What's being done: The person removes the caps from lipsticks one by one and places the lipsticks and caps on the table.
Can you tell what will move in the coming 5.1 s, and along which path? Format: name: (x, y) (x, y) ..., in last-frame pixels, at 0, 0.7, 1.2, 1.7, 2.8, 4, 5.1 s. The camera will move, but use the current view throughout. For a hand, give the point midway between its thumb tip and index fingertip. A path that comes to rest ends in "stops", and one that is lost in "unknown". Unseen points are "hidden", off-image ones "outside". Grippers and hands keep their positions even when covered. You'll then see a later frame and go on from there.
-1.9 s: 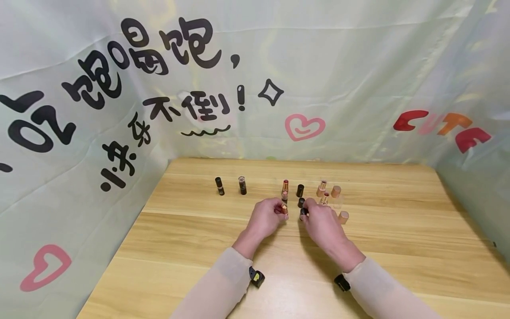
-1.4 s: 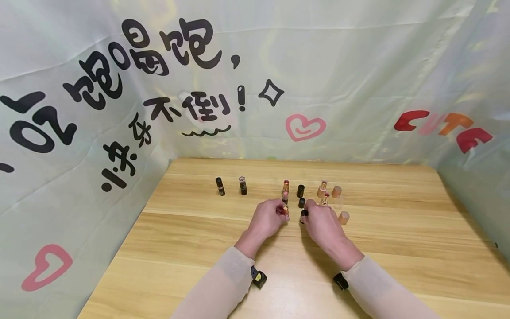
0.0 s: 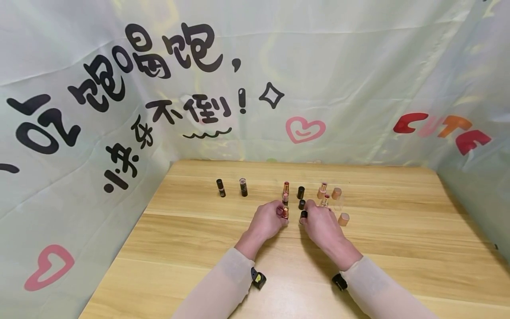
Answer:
red lipstick in black tube: (244, 191) (244, 191) (244, 191) (244, 191) (242, 189) (269, 201) (293, 205)
clear gray lipstick cap: (243, 183) (243, 183) (243, 183) (243, 183) (243, 182) (272, 191) (297, 194)
left hand: (291, 218) (273, 208) (251, 190) (245, 184) (248, 186) (279, 206) (302, 212)
right hand: (310, 216) (303, 207) (270, 193) (254, 187) (254, 187) (271, 191) (296, 198)

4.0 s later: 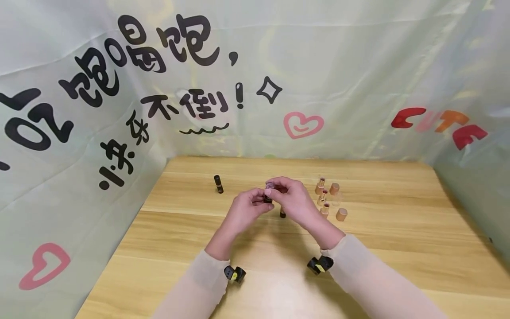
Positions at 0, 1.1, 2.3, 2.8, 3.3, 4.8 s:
red lipstick in black tube: (268, 198) (292, 202) (291, 204) (288, 205) (279, 213) (281, 220)
clear gray lipstick cap: (270, 187) (296, 190) (299, 188) (310, 185) (310, 205) (305, 225)
left hand: (277, 202) (300, 208) (300, 207) (296, 211) (286, 219) (289, 225)
right hand: (270, 188) (295, 194) (298, 191) (310, 186) (310, 208) (309, 230)

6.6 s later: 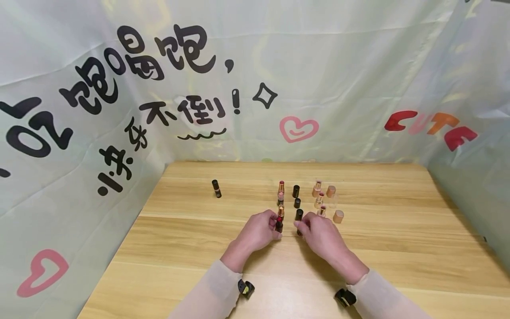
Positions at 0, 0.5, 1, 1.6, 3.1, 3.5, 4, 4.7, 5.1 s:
pink lipstick: hidden hidden (218, 193) (218, 193) (226, 192) (238, 185) (258, 193) (280, 209) (288, 206)
black lipstick cap: (215, 184) (215, 184) (215, 184) (215, 184) (224, 181) (239, 175) (260, 183) (284, 199) (292, 194)
left hand: (284, 230) (273, 225) (250, 203) (219, 188) (232, 188) (246, 185) (267, 197) (291, 214) (298, 210)
right hand: (304, 226) (308, 211) (276, 192) (242, 184) (232, 180) (238, 177) (258, 188) (283, 204) (289, 200)

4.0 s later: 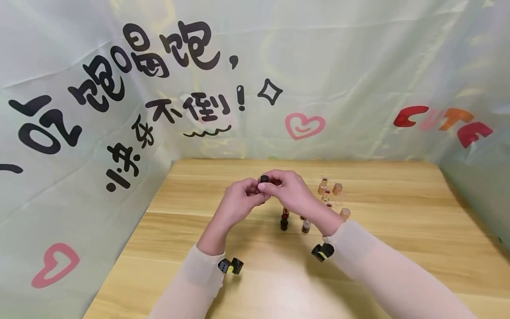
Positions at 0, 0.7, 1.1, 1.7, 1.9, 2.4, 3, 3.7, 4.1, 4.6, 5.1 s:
pink lipstick: (262, 191) (285, 206) (292, 204) (296, 206) (296, 205) (295, 206) (289, 210) (281, 224) (279, 233) stops
black lipstick cap: (265, 180) (289, 196) (297, 191) (304, 187) (304, 186) (306, 189) (310, 196) (307, 224) (308, 237) (309, 241) (309, 243)
left hand: (272, 194) (296, 211) (303, 208) (305, 211) (307, 211) (305, 212) (298, 214) (289, 230) (286, 240) (286, 243) (287, 245)
right hand: (263, 185) (288, 201) (294, 198) (301, 194) (302, 194) (303, 194) (309, 197) (311, 226) (312, 241) (312, 245) (313, 246)

